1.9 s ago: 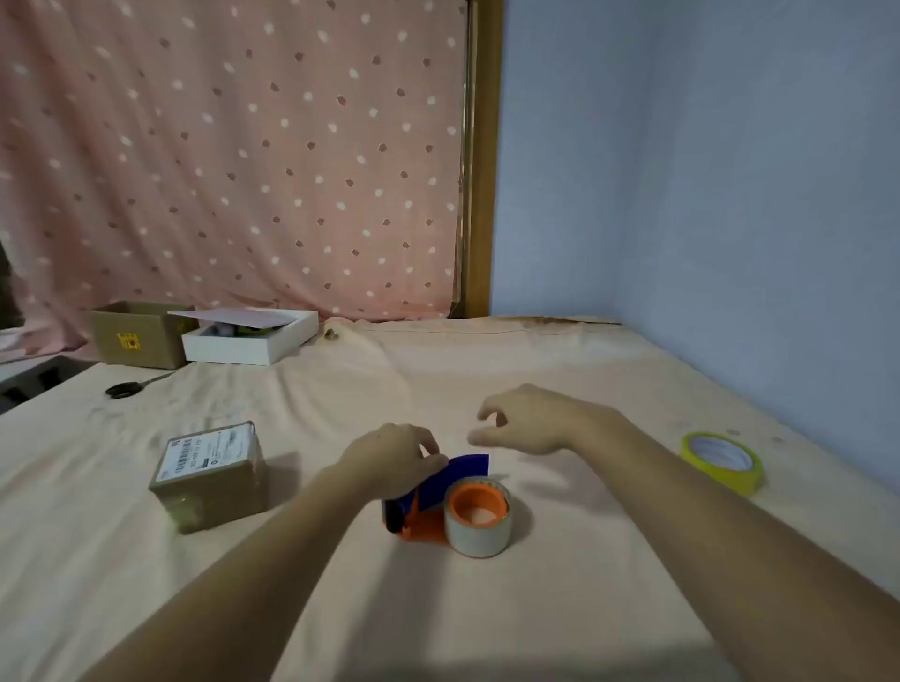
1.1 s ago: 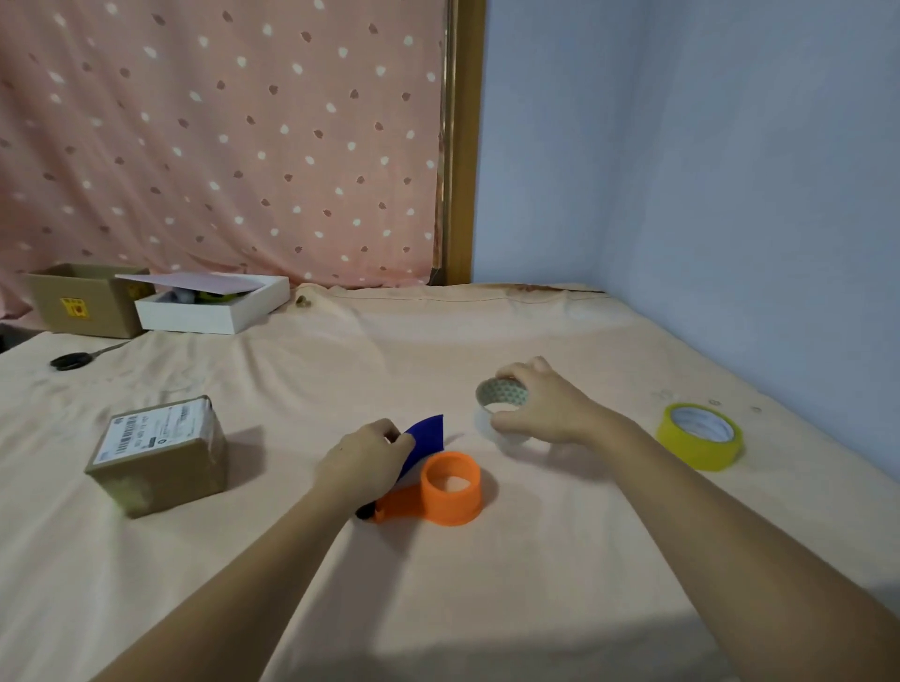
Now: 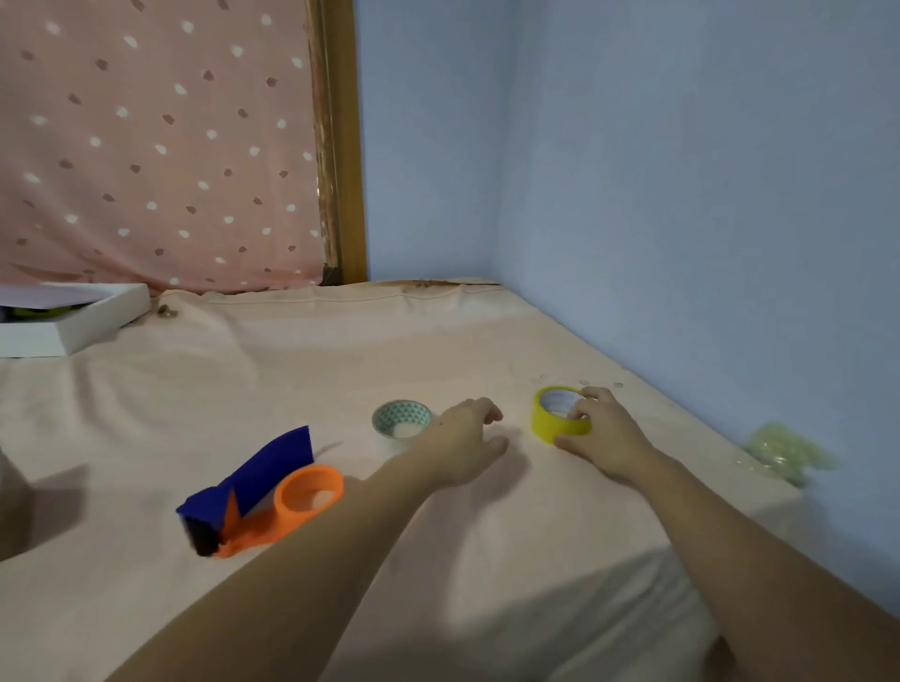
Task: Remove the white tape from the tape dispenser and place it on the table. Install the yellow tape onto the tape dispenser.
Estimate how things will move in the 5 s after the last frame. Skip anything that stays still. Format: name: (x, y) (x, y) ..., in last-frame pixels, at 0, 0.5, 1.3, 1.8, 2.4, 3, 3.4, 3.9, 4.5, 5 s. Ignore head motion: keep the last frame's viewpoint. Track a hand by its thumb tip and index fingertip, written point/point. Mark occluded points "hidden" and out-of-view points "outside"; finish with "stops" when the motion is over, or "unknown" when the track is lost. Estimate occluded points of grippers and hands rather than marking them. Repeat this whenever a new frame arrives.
yellow tape roll: (561, 415) (490, 386) (254, 510) (261, 529) (246, 523) (252, 523) (256, 521) (253, 539) (255, 558) (258, 546)
blue and orange tape dispenser: (263, 495) (263, 495) (263, 495) (263, 495) (263, 495) (256, 486) (258, 484) (255, 489) (242, 494) (249, 504)
left hand: (504, 437)/(497, 413) (476, 404)/(452, 385) (197, 471)/(213, 466) (166, 509)/(188, 510) (172, 545)/(177, 540) (257, 523)/(272, 511) (251, 519)/(268, 509) (223, 529)/(241, 532) (212, 541)/(193, 521) (205, 554)/(214, 519)
right hand: (558, 447)/(567, 429) (478, 418)/(502, 404) (289, 531)/(312, 506) (296, 555)/(315, 441) (260, 532)/(275, 476) (273, 546)/(270, 490) (275, 546)/(272, 487) (297, 553)/(262, 484) (236, 533)/(245, 540) (244, 507)/(250, 514)

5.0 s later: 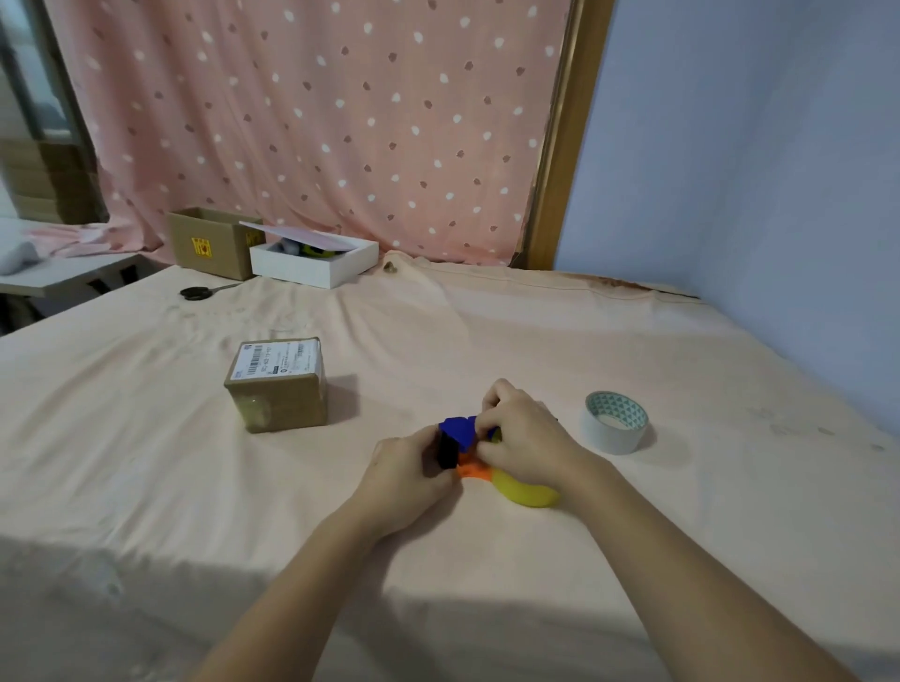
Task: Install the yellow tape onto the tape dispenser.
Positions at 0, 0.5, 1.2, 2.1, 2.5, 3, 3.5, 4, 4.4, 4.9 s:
yellow tape roll: (525, 480) (522, 478) (522, 482) (522, 465) (521, 464) (521, 465) (527, 463) (534, 465) (545, 451) (552, 435)
blue and orange tape dispenser: (472, 443) (473, 442) (472, 442) (478, 448) (480, 446) (480, 445) (483, 443) (489, 444) (503, 431) (518, 410)
left hand: (451, 471)/(452, 445) (442, 466)/(460, 433) (456, 447)/(445, 433) (450, 458)/(449, 439) (440, 467)/(446, 418) (465, 462)/(453, 431) (435, 452)/(453, 440) (424, 450)/(438, 446) (430, 444)/(435, 442) (359, 331)/(361, 326)
right hand: (480, 444)/(484, 452) (469, 441)/(470, 450) (463, 442)/(466, 447) (517, 491)/(495, 416) (509, 501)/(497, 414) (508, 499)/(496, 413) (528, 512)/(509, 410) (535, 513)/(522, 416) (543, 492)/(538, 403) (541, 476)/(561, 388)

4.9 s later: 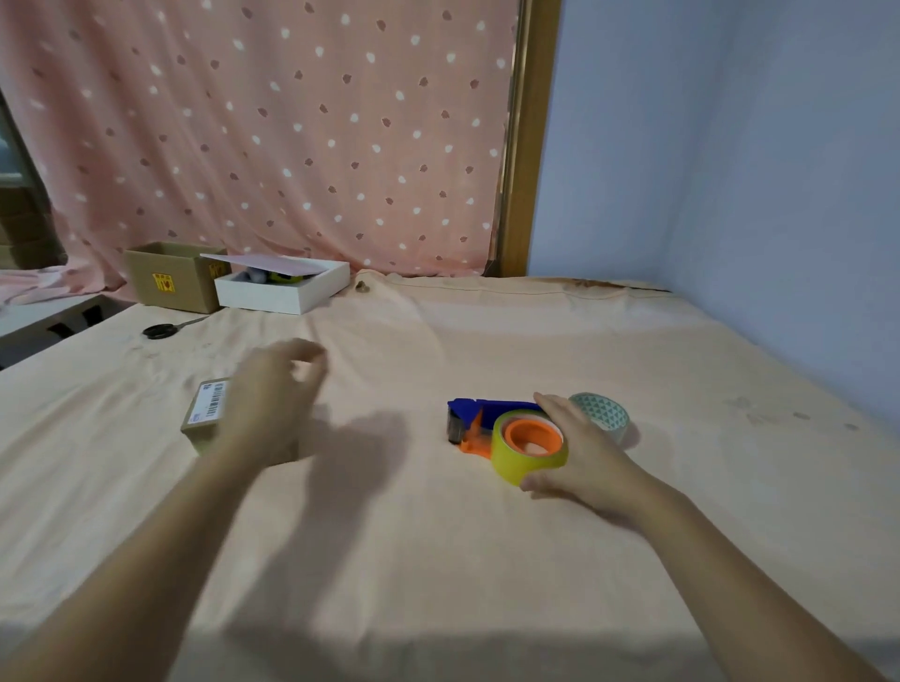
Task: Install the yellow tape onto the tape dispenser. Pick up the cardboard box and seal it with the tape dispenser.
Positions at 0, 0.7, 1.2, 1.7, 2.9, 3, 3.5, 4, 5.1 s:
yellow tape roll: (529, 449) (534, 444) (534, 444) (534, 444) (530, 416) (529, 391) (516, 341) (535, 361) (595, 402)
blue and orange tape dispenser: (492, 426) (499, 420) (499, 420) (499, 420) (500, 391) (498, 364) (473, 323) (488, 341) (535, 367)
small cardboard box with white label: (225, 419) (337, 431) (437, 457) (465, 479) (464, 483) (468, 480) (458, 489) stops
left hand: (321, 360)/(325, 355) (333, 424)/(303, 395) (411, 484)/(401, 442) (435, 503)/(423, 445) (465, 517)/(428, 416) (468, 513)/(433, 412) (386, 366)/(408, 369) (402, 377)/(421, 386) (390, 387)/(410, 410)
right hand: (521, 492)/(535, 398) (354, 436)/(390, 386) (454, 489)/(474, 432) (496, 493)/(502, 432) (538, 391)/(543, 379) (540, 367)/(543, 352) (522, 312)/(523, 275) (554, 316)/(553, 282) (561, 321)/(546, 328)

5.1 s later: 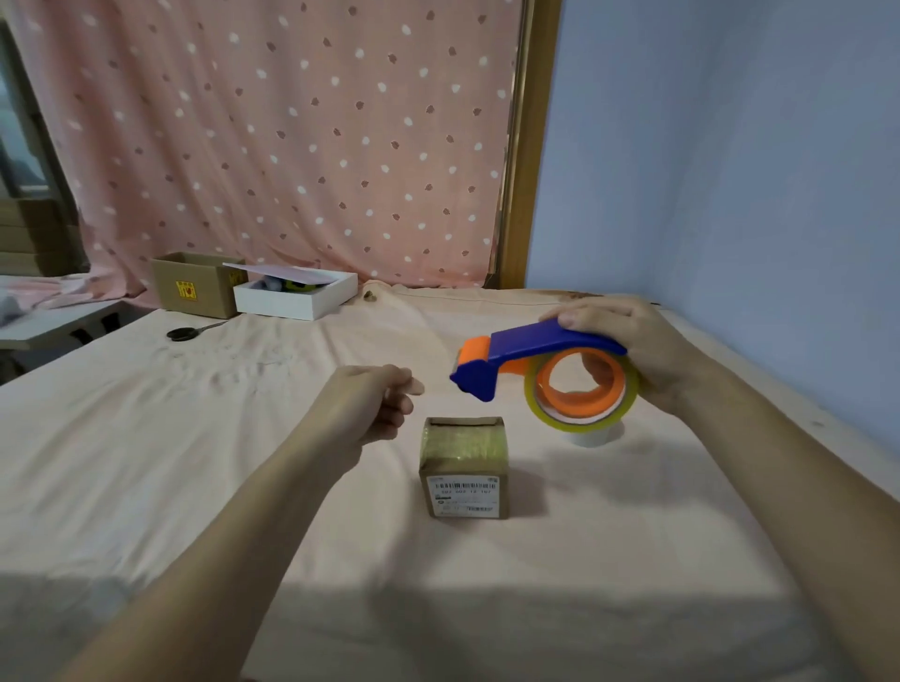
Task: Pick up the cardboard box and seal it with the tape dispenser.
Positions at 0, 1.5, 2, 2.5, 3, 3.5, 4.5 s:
yellow tape roll: (581, 385) (569, 414) (564, 415) (655, 435) (639, 449) (617, 445) (623, 456)
blue and orange tape dispenser: (532, 359) (524, 397) (518, 397) (602, 410) (587, 427) (567, 430) (583, 423)
left hand: (408, 375)/(425, 394) (426, 431)/(438, 479) (452, 432)/(432, 401) (448, 446)/(470, 438) (450, 446)/(473, 436) (451, 443)/(473, 435) (461, 429)/(479, 438)
right hand: (553, 318)/(540, 324) (532, 364)/(519, 356) (522, 370)/(511, 354) (631, 388)/(600, 374) (592, 407)/(570, 399) (561, 417)/(549, 417) (626, 413)/(600, 421)

